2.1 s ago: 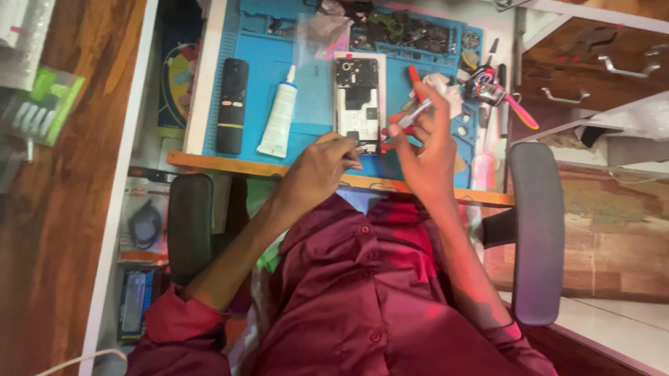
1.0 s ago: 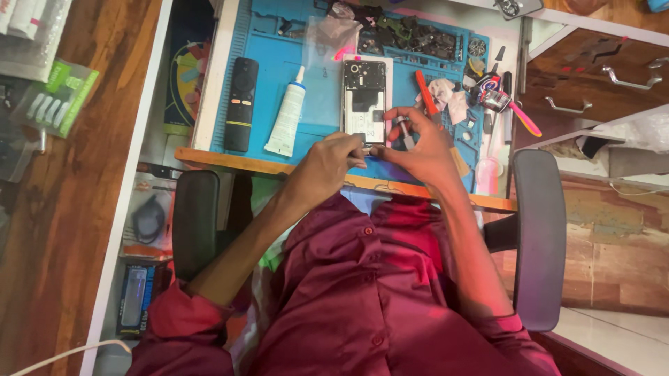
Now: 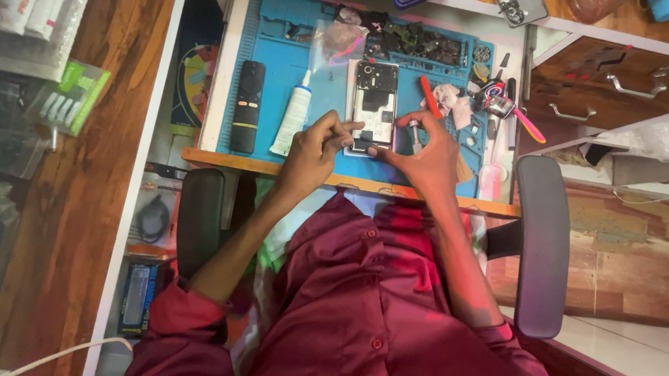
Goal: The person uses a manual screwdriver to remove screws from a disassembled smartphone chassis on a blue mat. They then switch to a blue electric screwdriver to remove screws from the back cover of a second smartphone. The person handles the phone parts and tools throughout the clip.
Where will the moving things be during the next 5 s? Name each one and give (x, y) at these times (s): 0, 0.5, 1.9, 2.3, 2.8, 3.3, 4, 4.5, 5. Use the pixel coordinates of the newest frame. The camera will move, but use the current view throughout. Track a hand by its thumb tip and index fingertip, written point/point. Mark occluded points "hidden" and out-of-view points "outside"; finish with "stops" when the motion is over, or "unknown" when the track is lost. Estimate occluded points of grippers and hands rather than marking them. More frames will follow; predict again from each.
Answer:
silver precision screwdriver: (416, 137) (413, 135) (420, 129) (407, 137) stops
left hand: (347, 136)/(340, 137) (350, 149)/(352, 138) (352, 160)/(360, 149) (359, 164)/(361, 150) (360, 165)/(361, 152) (365, 165)/(365, 148) (362, 163)/(365, 148) (364, 161)/(363, 148) (364, 162)/(359, 152)
right hand: (372, 151)/(403, 127) (370, 147)/(401, 126) (418, 125)/(435, 99) (399, 141)/(430, 103) (395, 141)/(423, 103) (395, 142)/(421, 105) (395, 140)/(422, 104) (396, 144)/(428, 107) (398, 143)/(430, 106)

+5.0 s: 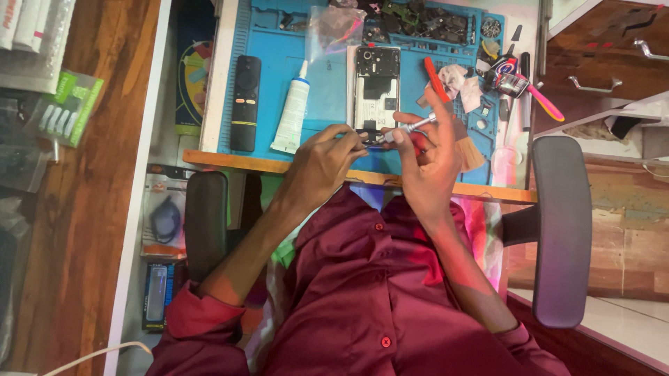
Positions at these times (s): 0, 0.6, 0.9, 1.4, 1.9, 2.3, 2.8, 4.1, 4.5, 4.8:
silver precision screwdriver: (408, 128) (432, 123) (419, 122) (419, 121) (419, 121) (418, 121) (400, 126) (388, 128) stops
left hand: (363, 155)/(359, 144) (352, 153)/(362, 139) (353, 153)/(361, 144) (352, 153)/(360, 141) (351, 152)/(361, 140) (352, 153)/(361, 139) (350, 153)/(359, 139) (353, 162)/(367, 140) stops
right hand: (398, 133)/(430, 91) (420, 125)/(453, 91) (408, 121)/(438, 88) (407, 123)/(441, 87) (407, 123)/(441, 85) (407, 123)/(442, 85) (391, 129)/(410, 94) (395, 137)/(394, 102) (407, 139)/(382, 104) (405, 139)/(379, 107)

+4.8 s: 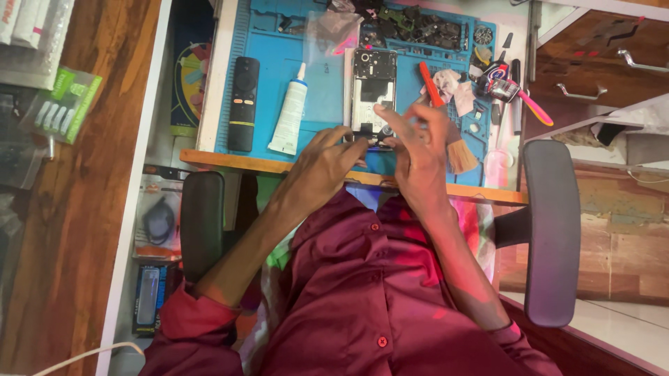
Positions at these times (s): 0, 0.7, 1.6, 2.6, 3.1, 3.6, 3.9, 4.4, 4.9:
silver precision screwdriver: (386, 132) (393, 126) (407, 136) (414, 137) (415, 137) (443, 128) (443, 125) (408, 115) (406, 115)
left hand: (352, 159)/(366, 139) (357, 155)/(355, 151) (364, 158)/(359, 151) (367, 160)/(362, 151) (368, 159)/(366, 150) (367, 159)/(363, 154) (359, 164)/(365, 154) (351, 152)/(344, 146) (346, 158)/(346, 147)
right hand: (405, 141)/(382, 108) (395, 142)/(396, 101) (394, 144)/(441, 106) (401, 144)/(450, 104) (401, 145)/(452, 105) (427, 131)/(482, 99) (428, 124)/(466, 90) (391, 116)/(418, 83) (390, 117)/(421, 82)

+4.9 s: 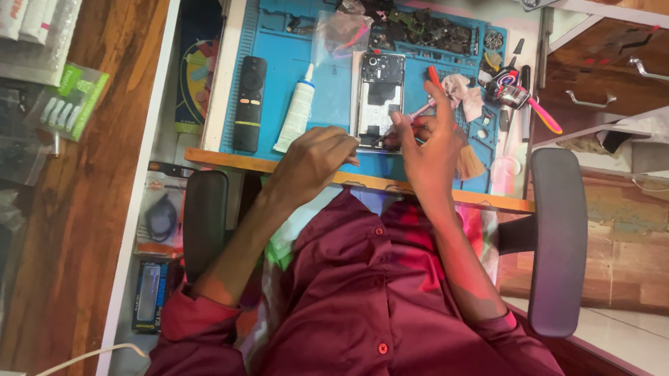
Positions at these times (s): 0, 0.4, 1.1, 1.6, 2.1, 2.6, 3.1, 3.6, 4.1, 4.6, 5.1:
silver precision screwdriver: (412, 117) (412, 117) (413, 117) (385, 132) (387, 131) (383, 132) (376, 132) stops
left hand: (351, 160)/(351, 149) (353, 160)/(351, 150) (347, 157)/(355, 145) (343, 155)/(358, 142) (341, 142)/(339, 130) (344, 153)/(352, 140) (339, 147)/(352, 137) (338, 149)/(351, 141) (346, 153)/(353, 144) (355, 154)/(351, 144) (344, 160)/(360, 143)
right hand: (395, 118)/(428, 83) (395, 118)/(427, 84) (396, 119)/(426, 84) (387, 135)/(383, 106) (387, 138)/(384, 105) (396, 141)/(379, 107) (386, 139)/(369, 107) (379, 139)/(373, 106) (392, 145)/(367, 108) (384, 138)/(375, 104) (391, 137)/(374, 107)

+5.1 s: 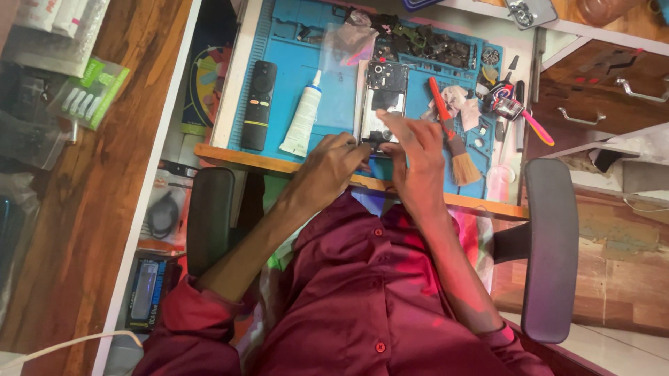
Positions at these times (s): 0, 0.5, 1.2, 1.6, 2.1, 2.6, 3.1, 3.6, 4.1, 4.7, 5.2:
silver precision screwdriver: (388, 136) (385, 139) (417, 140) (415, 146) (417, 150) (415, 151) (418, 152) (418, 154) stops
left hand: (352, 165)/(368, 150) (361, 164)/(362, 153) (363, 153)/(360, 147) (365, 155)/(363, 147) (365, 158)/(365, 147) stops
right hand: (398, 145)/(385, 115) (398, 149)/(378, 117) (411, 147)/(460, 111) (405, 151)/(456, 114) (407, 155)/(458, 126) (405, 156)/(455, 126) (406, 156)/(456, 127) (407, 159)/(459, 131) stops

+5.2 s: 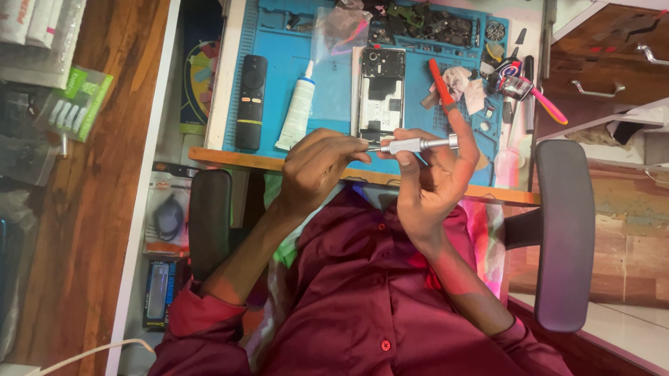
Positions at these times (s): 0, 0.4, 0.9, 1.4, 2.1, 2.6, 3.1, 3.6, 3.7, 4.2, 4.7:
silver precision screwdriver: (414, 145) (416, 146) (413, 147) (413, 131) (377, 124) (368, 132) (366, 132) (367, 131) (368, 130) hidden hidden
left hand: (361, 152)/(360, 144) (361, 151)/(359, 143) (360, 149)/(361, 144) (341, 128)/(334, 122) (332, 122)/(323, 119) (326, 118)/(317, 115) (313, 113)/(307, 110) (309, 116)/(305, 114) (306, 114)/(303, 114) (311, 118)/(304, 117) (314, 121)/(307, 119)
right hand: (402, 152)/(454, 119) (405, 152)/(460, 120) (401, 153)/(453, 122) (401, 138)/(446, 104) (373, 132)/(388, 93) (378, 134)/(344, 104) (379, 129)/(347, 102) (376, 131)/(349, 100) (379, 131)/(349, 101) (368, 137)/(337, 112) (370, 134)/(342, 110)

